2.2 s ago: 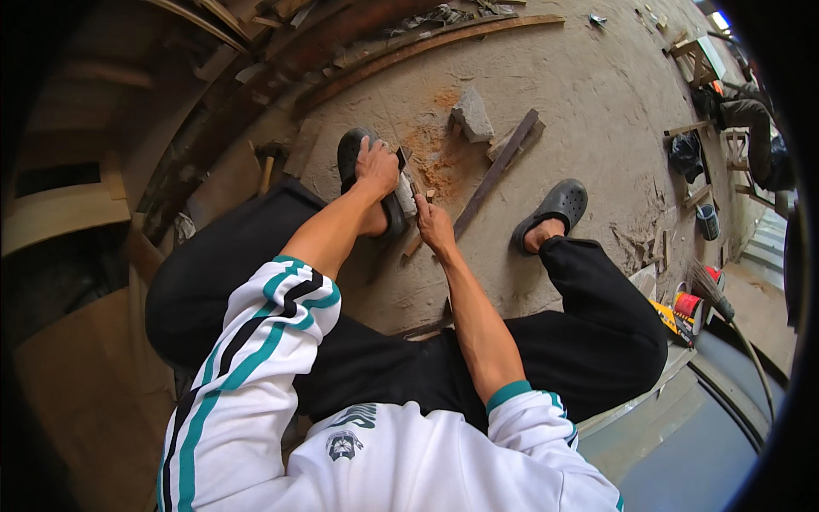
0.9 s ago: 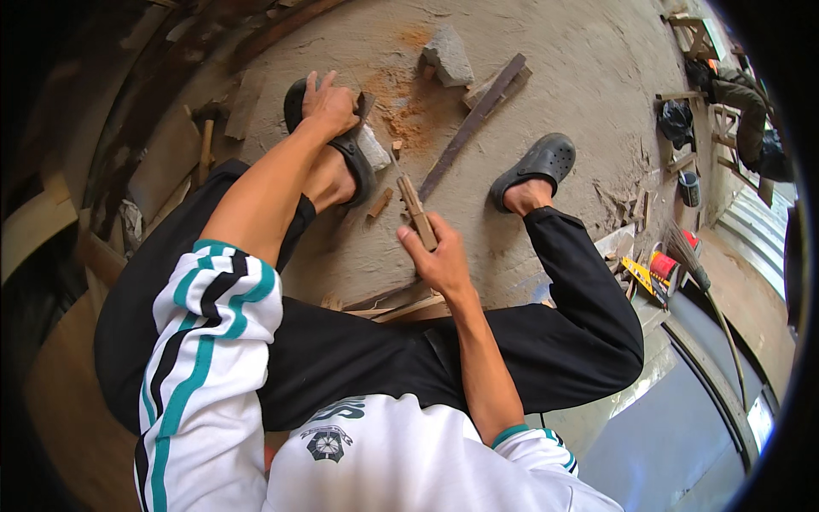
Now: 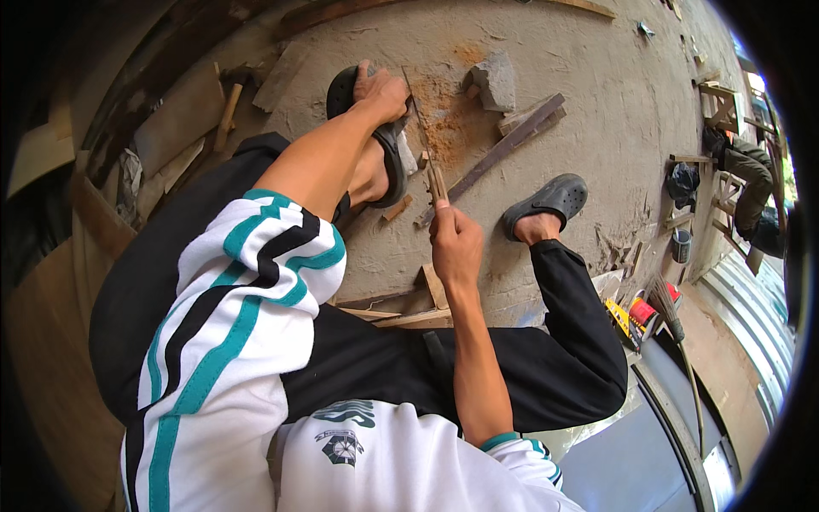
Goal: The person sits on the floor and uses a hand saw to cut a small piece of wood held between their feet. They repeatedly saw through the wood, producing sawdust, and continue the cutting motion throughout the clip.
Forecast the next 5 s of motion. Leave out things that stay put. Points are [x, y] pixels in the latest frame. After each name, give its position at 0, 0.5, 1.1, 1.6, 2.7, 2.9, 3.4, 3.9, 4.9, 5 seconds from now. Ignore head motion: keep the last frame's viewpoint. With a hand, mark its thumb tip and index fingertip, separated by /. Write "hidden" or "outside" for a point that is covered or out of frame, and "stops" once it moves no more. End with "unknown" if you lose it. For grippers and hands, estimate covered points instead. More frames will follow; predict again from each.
hand saw with wooden handle: [427, 147] [435, 164] [435, 160] [438, 156] [437, 145] [440, 174] [441, 168] [442, 187] [438, 134] [442, 182]
left hand: [408, 115]/[394, 106] [410, 117]/[394, 106] [399, 106]/[390, 100] [390, 105]/[390, 103] [401, 107]/[389, 101] [396, 106]/[391, 101] [402, 109]/[388, 104] [391, 107]/[388, 103] [403, 110]/[396, 106] [395, 110]/[393, 108]
right hand: [445, 208]/[437, 236] [445, 217]/[436, 244] [451, 218]/[440, 240] [455, 206]/[446, 231] [458, 197]/[449, 221] [458, 227]/[448, 250] [465, 227]/[454, 254] [464, 236]/[454, 266] [455, 182]/[444, 210] [464, 239]/[454, 266]

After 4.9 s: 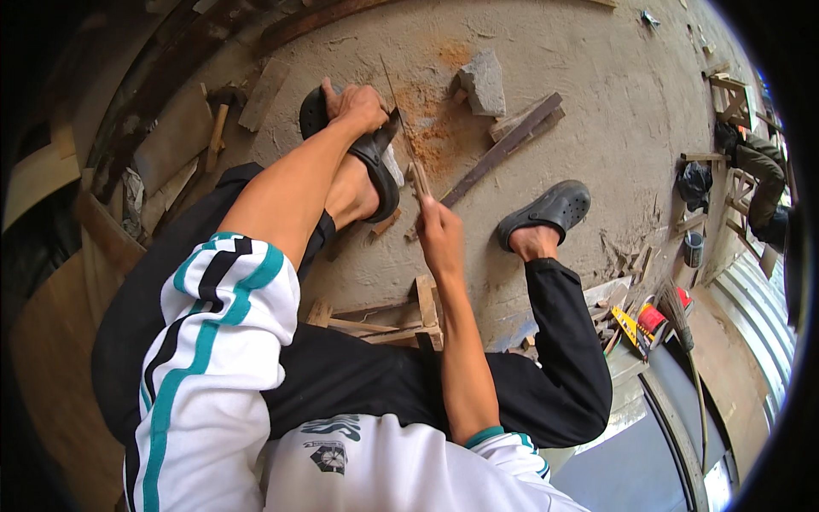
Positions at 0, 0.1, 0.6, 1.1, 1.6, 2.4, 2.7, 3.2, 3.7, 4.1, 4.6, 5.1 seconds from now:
hand saw with wooden handle: [411, 147] [416, 198] [410, 196] [410, 140] [491, 196] [423, 228] [418, 229] [421, 235] [424, 232] [417, 227] [422, 229] [408, 185]
left hand: [382, 119]/[374, 115] [373, 120]/[371, 118] [372, 122]/[370, 114] [392, 124]/[383, 116] [398, 118]/[397, 98] [372, 118]/[363, 108] [378, 138]/[362, 121] [382, 138]/[365, 122] [385, 140]/[368, 122] [380, 134]/[364, 119] stops
right hand: [430, 198]/[423, 226] [440, 259]/[433, 285] [433, 251]/[430, 281] [422, 189]/[418, 213] [505, 262]/[482, 284] [436, 282]/[428, 291] [432, 286]/[427, 296] [440, 297]/[429, 311] [444, 298]/[431, 313] [432, 298]/[427, 311] [439, 288]/[432, 300] [429, 235]/[421, 255]

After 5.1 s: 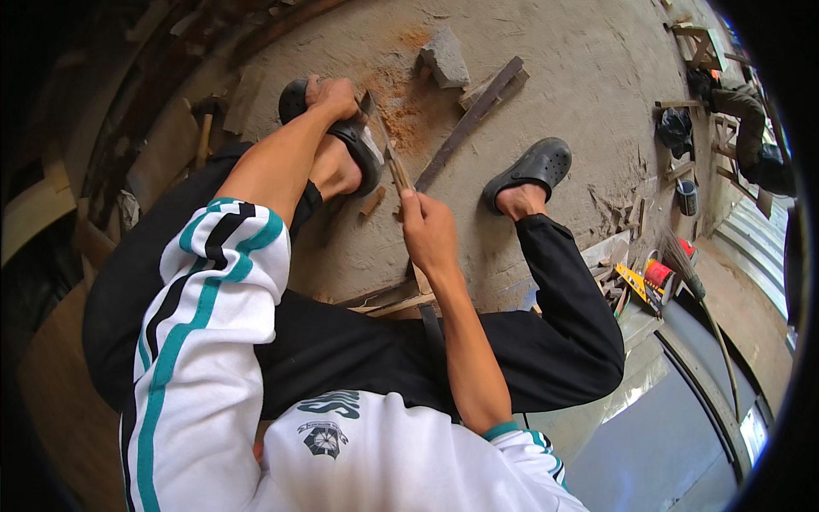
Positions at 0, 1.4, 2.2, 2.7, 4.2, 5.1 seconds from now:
hand saw with wooden handle: [388, 147] [400, 148] [395, 141] [395, 145] [400, 154] [412, 170]
right hand: [413, 190]/[409, 215] [417, 201]/[413, 226] [409, 190]/[403, 210] [409, 194]/[404, 215] [410, 196]/[407, 224] [431, 219]/[424, 243]

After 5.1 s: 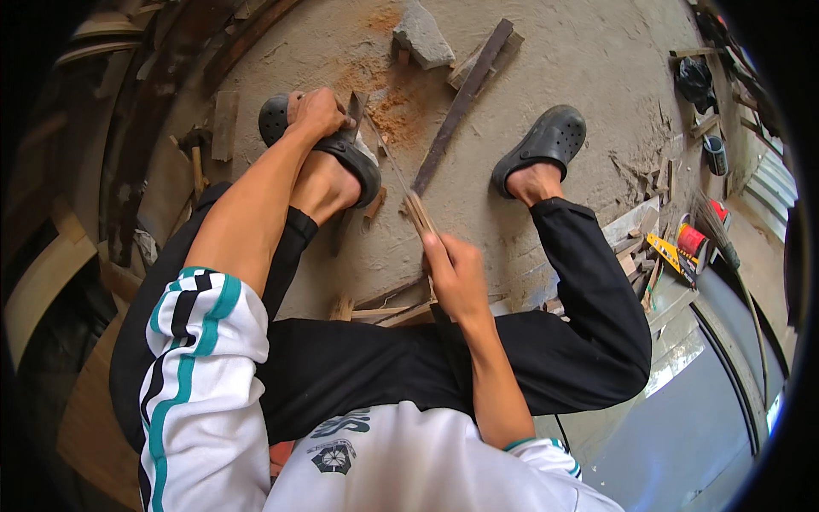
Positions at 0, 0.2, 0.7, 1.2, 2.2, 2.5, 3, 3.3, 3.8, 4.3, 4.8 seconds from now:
hand saw with wooden handle: [402, 182] [382, 127] [382, 132] [384, 137] [389, 167] [372, 182] [364, 181] [362, 169] [372, 171] [374, 189] [375, 185]
small dark piece of wood: [354, 110] [363, 113] [363, 116] [371, 113] [359, 112] [355, 109] [352, 108] [355, 108] [356, 113] stops
left hand: [351, 124]/[340, 116] [360, 124]/[349, 115] [358, 130]/[348, 120] [368, 131]/[349, 124] [354, 132]/[336, 123] [350, 128]/[338, 123] [347, 123]/[337, 117] [352, 121]/[336, 113] [352, 123]/[337, 119] [345, 120]/[331, 116] [351, 124]/[337, 122]
right hand: [428, 237]/[426, 259] [405, 168]/[409, 195] [402, 171]/[403, 198] [402, 184]/[403, 208] [413, 223]/[405, 244] [400, 237]/[395, 256] [392, 230]/[392, 257] [389, 220]/[389, 246] [395, 226]/[394, 251] [397, 234]/[398, 264] [397, 229]/[397, 253]

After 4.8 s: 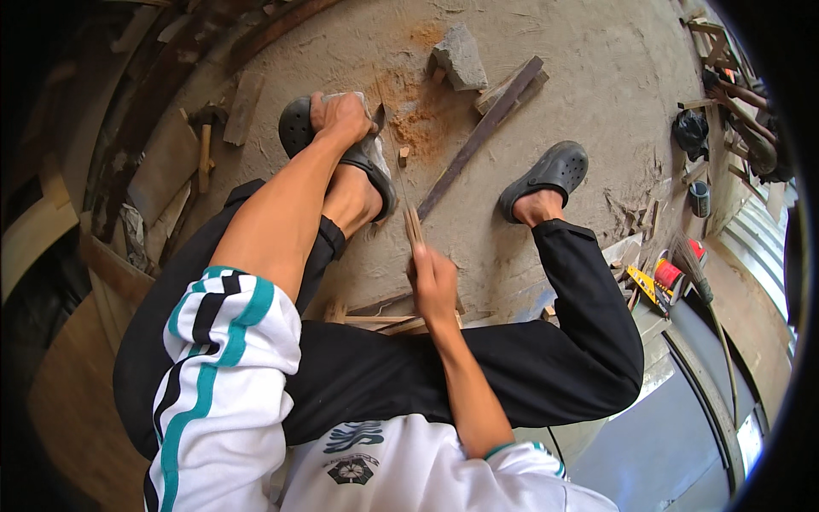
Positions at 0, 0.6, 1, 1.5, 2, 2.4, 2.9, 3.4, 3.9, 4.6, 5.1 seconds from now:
hand saw with wooden handle: [404, 192] [402, 165] [407, 211] [413, 200] [408, 176] [406, 178] [409, 169] [396, 147] [400, 160] [429, 153] [442, 152]
small dark piece of wood: [377, 120] [378, 120] [371, 118] [382, 118] [384, 120] [380, 119] [390, 128] [378, 127] [378, 130] [387, 125] [403, 166]
left hand: [376, 128]/[362, 123] [373, 129]/[360, 124] [373, 132]/[357, 125] [378, 130]/[365, 125] [382, 132]/[368, 126] [379, 123]/[366, 118] [384, 133]/[372, 128] [371, 120]/[357, 115] [360, 154]/[342, 138] [389, 131]/[333, 96] [382, 161]/[399, 107]
right hand: [422, 236]/[416, 260] [418, 213]/[413, 236] [425, 253]/[420, 272] [426, 256]/[422, 272] [419, 228]/[416, 252] [422, 230]/[417, 253] [421, 217]/[412, 242] [410, 205]/[407, 223] [407, 197]/[397, 211] [433, 202]/[422, 219] [445, 202]/[430, 217]

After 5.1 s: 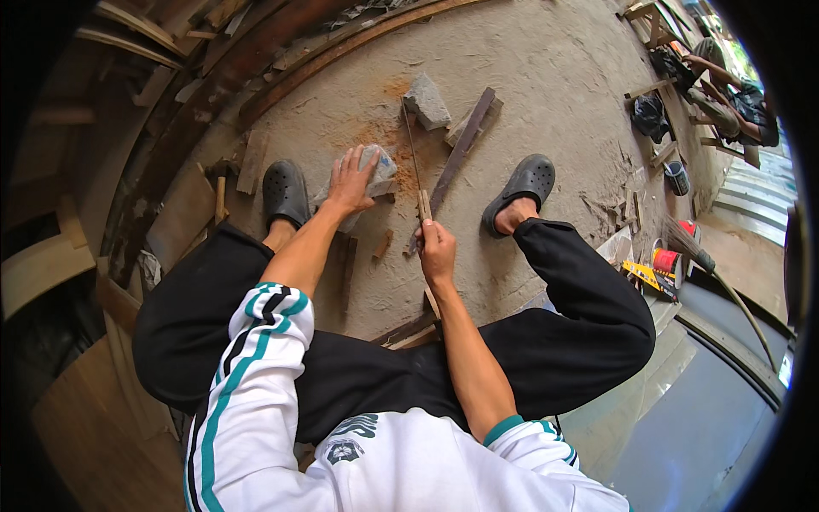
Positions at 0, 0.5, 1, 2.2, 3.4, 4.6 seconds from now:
hand saw with wooden handle: [418, 179] [425, 185] [407, 188] [414, 193] [399, 190] [400, 211]
small dark piece of wood: [386, 198] [386, 198] [386, 198] [379, 169] [378, 152] [379, 155]
left hand: [373, 201]/[380, 152] [394, 195]/[386, 148] [376, 204]/[372, 160] [378, 183]/[365, 168] [369, 141]/[365, 157] [367, 137]/[366, 159]
right hand: [428, 221]/[418, 237] [431, 225]/[420, 241] [414, 224]/[407, 242] [420, 233]/[414, 248] [416, 237]/[412, 256] [416, 255]/[409, 276]

